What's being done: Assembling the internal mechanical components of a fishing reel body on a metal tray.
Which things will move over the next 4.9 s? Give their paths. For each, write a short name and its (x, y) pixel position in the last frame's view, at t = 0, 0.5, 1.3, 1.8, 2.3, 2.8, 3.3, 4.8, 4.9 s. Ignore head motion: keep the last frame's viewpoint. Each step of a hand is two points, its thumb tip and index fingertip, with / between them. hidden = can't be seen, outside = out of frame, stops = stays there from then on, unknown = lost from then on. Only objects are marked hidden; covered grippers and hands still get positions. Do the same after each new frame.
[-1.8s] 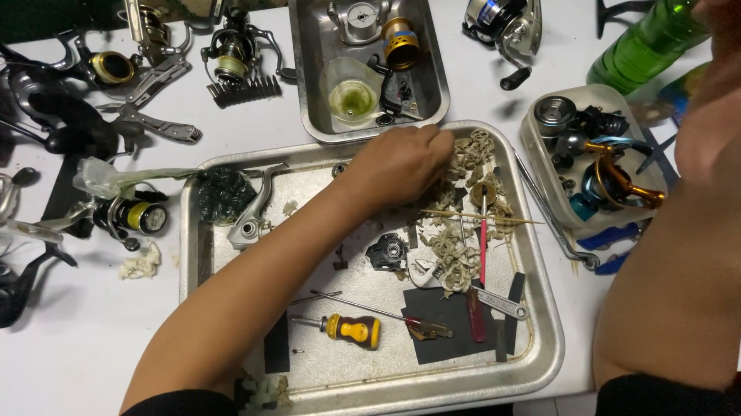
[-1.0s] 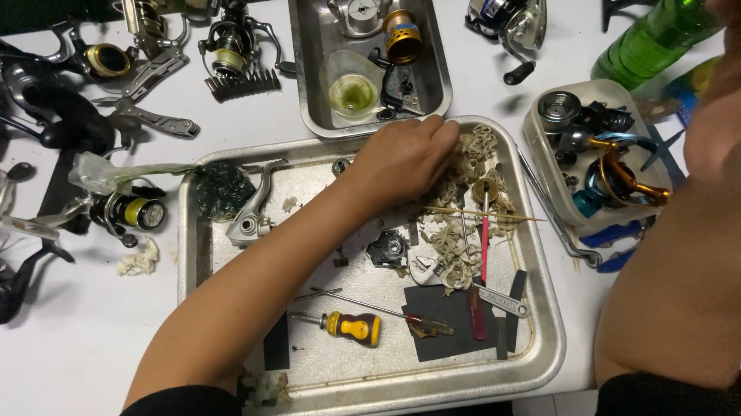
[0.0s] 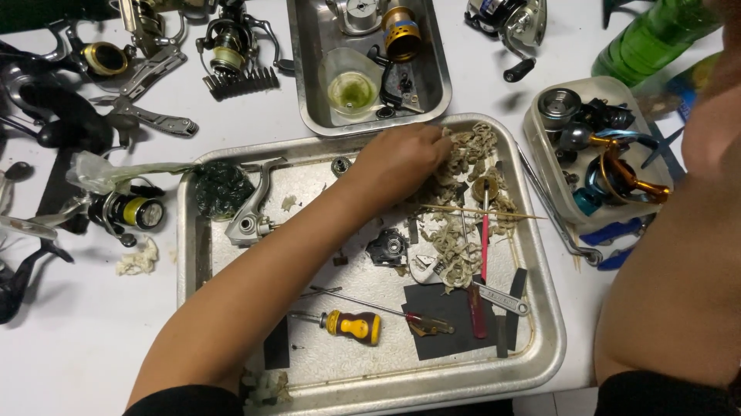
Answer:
small cream cylindrical bushing: hidden hidden (475, 95) (366, 183) (331, 165) (325, 162) stops
left hand: (435, 157)/(431, 159) (413, 148)/(433, 128) (325, 219)/(362, 170) (360, 201)/(357, 171) (331, 176)/(330, 143) (321, 166)/(325, 147) (320, 164)/(322, 147) (320, 171)/(323, 151) (320, 173)/(326, 153)
right hand: outside (720, 45)/(698, 10) (497, 90)/(490, 91) (379, 182)/(374, 184) (421, 146)/(417, 120) (498, 130)/(489, 113) (479, 140)/(479, 139) (428, 132)/(426, 123) (420, 125)/(417, 114)

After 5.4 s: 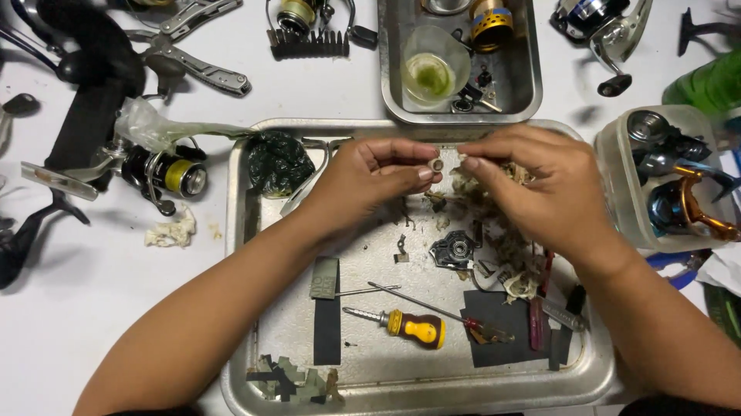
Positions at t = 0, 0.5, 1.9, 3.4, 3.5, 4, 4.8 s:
small cream cylindrical bushing: (437, 165) (435, 169) (436, 157) (419, 154) (424, 163) (433, 176) (439, 166)
small scrap of soiled tissue: (462, 158) (444, 162) (462, 162) (492, 161) (488, 146) (441, 175) (447, 167)
left hand: (428, 179)/(434, 157) (429, 175)/(440, 158) (430, 165)/(434, 145) (423, 170)/(422, 143) (428, 178)/(429, 144) (433, 184)/(437, 147) (436, 183)/(439, 157)
right hand: (466, 165)/(463, 155) (448, 176)/(448, 169) (470, 166)/(467, 158) (498, 164)/(504, 158) (491, 166)/(477, 145) (442, 181)/(447, 173) (454, 165)/(455, 163)

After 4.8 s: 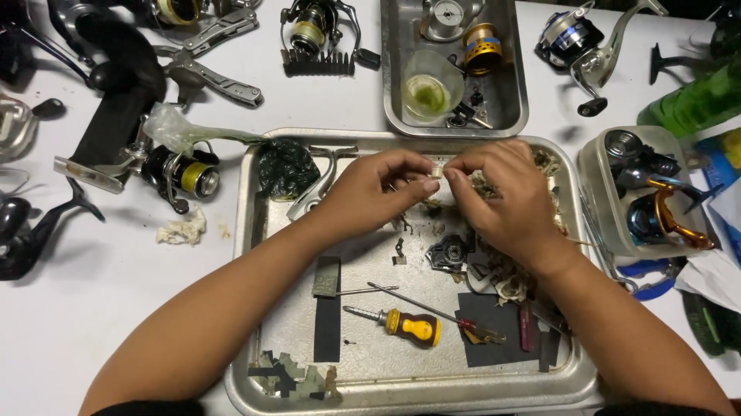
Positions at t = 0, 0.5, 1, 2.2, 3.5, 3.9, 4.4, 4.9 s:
small cream cylindrical bushing: (437, 171) (435, 177) (436, 178) (420, 172) hidden hidden hidden (423, 194)
left hand: (434, 186)/(437, 163) (432, 185)/(436, 188) (434, 191)/(437, 190) (427, 187)/(423, 167) (444, 162)/(446, 150) (446, 170)/(453, 150) (401, 144)/(415, 113) (409, 219)/(418, 193)
right hand: (450, 171)/(450, 169) (447, 173)/(447, 178) (448, 175)/(450, 186) (507, 188)/(509, 173) (449, 168)/(450, 150) (450, 163)/(450, 162) (454, 171)/(451, 176) (428, 209)/(420, 215)

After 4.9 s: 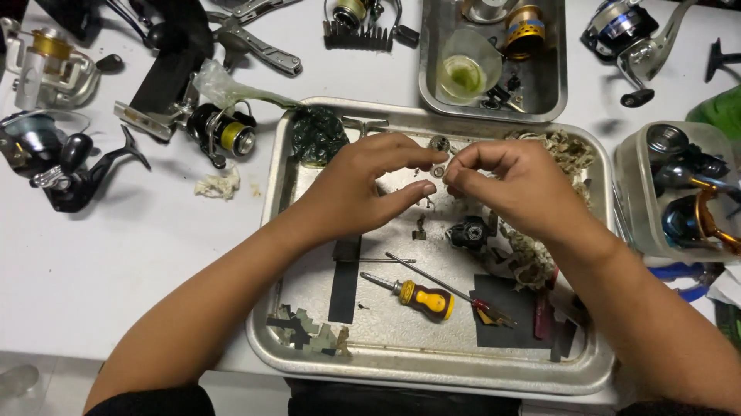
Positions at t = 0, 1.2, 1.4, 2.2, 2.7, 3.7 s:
small cream cylindrical bushing: (449, 164) (454, 179) (453, 183) hidden hidden (370, 157)
left hand: (433, 186)/(445, 160) (444, 186)/(440, 162) (445, 183)/(442, 169) (314, 165)/(330, 117) (319, 167)/(332, 152) (365, 166)/(364, 160)
right hand: (453, 180)/(444, 185) (467, 172)/(452, 181) (464, 175)/(450, 185) (483, 156)/(471, 169) (430, 159)/(430, 176) (379, 169)/(371, 140)

